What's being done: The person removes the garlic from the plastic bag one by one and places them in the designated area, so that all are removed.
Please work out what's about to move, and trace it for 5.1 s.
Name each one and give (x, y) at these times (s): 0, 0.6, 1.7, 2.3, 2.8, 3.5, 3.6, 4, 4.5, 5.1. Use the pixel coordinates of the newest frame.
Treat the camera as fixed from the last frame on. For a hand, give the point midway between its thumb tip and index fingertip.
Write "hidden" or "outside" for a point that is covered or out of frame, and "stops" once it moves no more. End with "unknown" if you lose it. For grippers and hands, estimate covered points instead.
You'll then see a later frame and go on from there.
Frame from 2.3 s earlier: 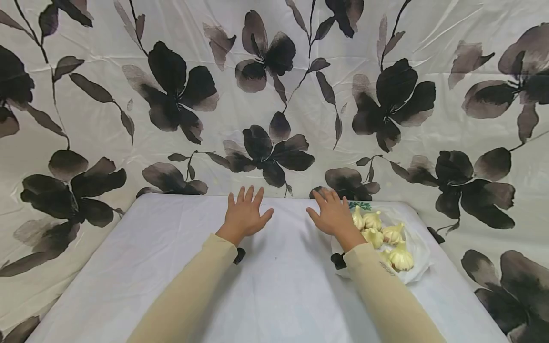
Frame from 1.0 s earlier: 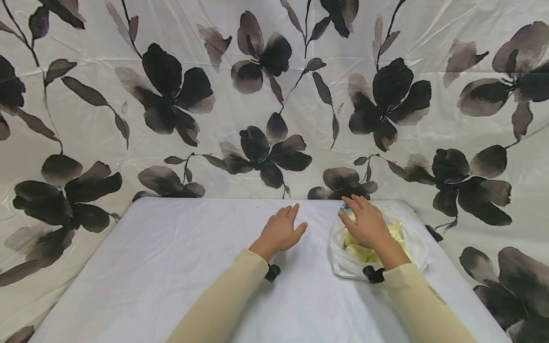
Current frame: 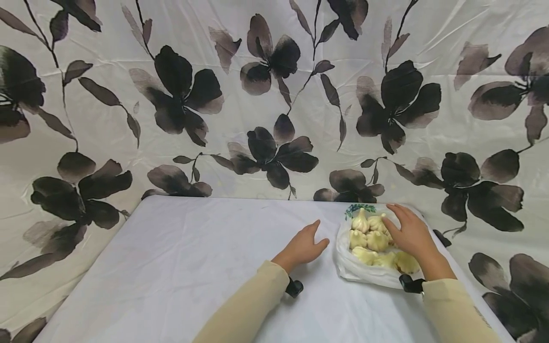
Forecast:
white plastic bag of garlic: (383, 248) (383, 248) (383, 248) (383, 249) (378, 253) (361, 254) (359, 254) (350, 253) (336, 253) (319, 252)
garlic bulb: (406, 262) (406, 262) (406, 262) (407, 263) (402, 267) (386, 269) (384, 269) (375, 268) (360, 268) (342, 268)
garlic bulb: (399, 237) (399, 237) (399, 237) (398, 238) (394, 242) (380, 244) (378, 244) (370, 244) (356, 243) (340, 244)
right hand: (376, 211) (393, 214) (407, 228) (411, 235) (403, 237) (386, 239) (384, 240) (375, 240) (360, 238) (345, 239)

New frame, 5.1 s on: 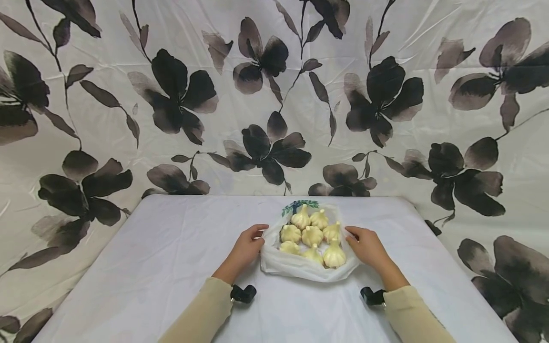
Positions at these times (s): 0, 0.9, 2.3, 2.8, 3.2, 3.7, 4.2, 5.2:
white plastic bag of garlic: (311, 241) (289, 244) (287, 244) stops
garlic bulb: (334, 256) (312, 259) (308, 259) (305, 260) (305, 260) (305, 260) (305, 261) (307, 251)
garlic bulb: (331, 233) (310, 236) stops
left hand: (258, 231) (236, 234) (238, 230) stops
right hand: (337, 230) (315, 232) (316, 233) (314, 233) (313, 230) (301, 234) (294, 240) (296, 235)

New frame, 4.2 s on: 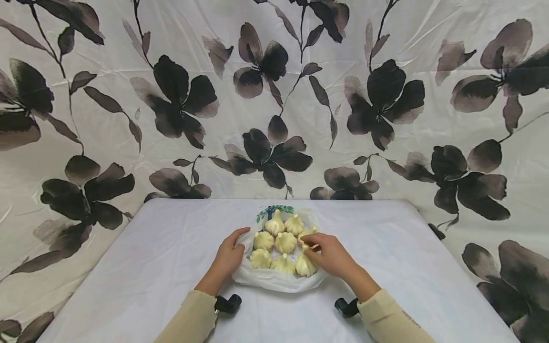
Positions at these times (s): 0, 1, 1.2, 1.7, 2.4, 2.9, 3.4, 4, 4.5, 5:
garlic bulb: (305, 265) (308, 255) (309, 250) (319, 240) (343, 227) (363, 224) (380, 223) (399, 225) (407, 229) (412, 235)
right hand: (294, 244) (297, 239) (299, 235) (311, 224) (336, 212) (356, 209) (372, 208) (393, 211) (403, 215) (408, 221)

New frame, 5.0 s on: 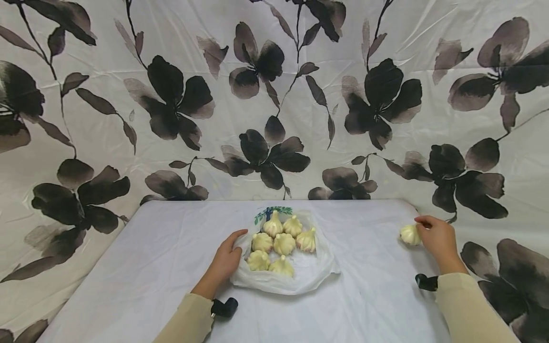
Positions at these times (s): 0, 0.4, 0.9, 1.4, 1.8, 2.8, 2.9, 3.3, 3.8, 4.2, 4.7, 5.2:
right hand: (407, 220) (412, 222) (413, 225) (413, 224) (402, 217) (356, 208) (351, 209) (337, 215) (321, 219) (312, 221) (302, 227) (300, 230)

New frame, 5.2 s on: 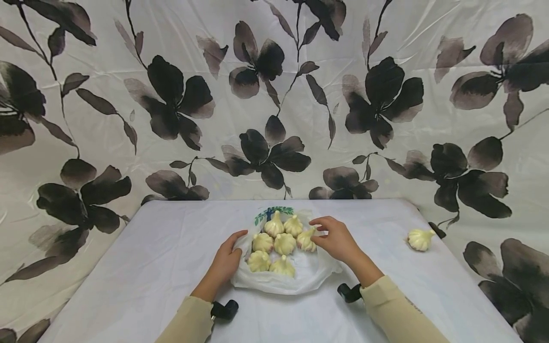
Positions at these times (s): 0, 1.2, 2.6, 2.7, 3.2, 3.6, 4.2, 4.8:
garlic bulb: (306, 241) (304, 241) (320, 225) (324, 223) (343, 218) (358, 217) (377, 218) (390, 225)
right hand: (301, 230) (296, 230) (318, 212) (322, 211) (341, 206) (356, 205) (374, 207) (387, 213)

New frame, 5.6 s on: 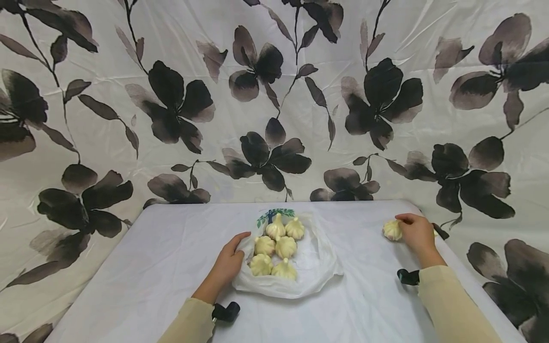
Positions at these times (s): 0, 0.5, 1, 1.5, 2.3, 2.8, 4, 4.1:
right hand: (389, 218) (389, 218) (381, 213) (361, 209) (323, 220) (308, 231) (281, 255) (280, 256)

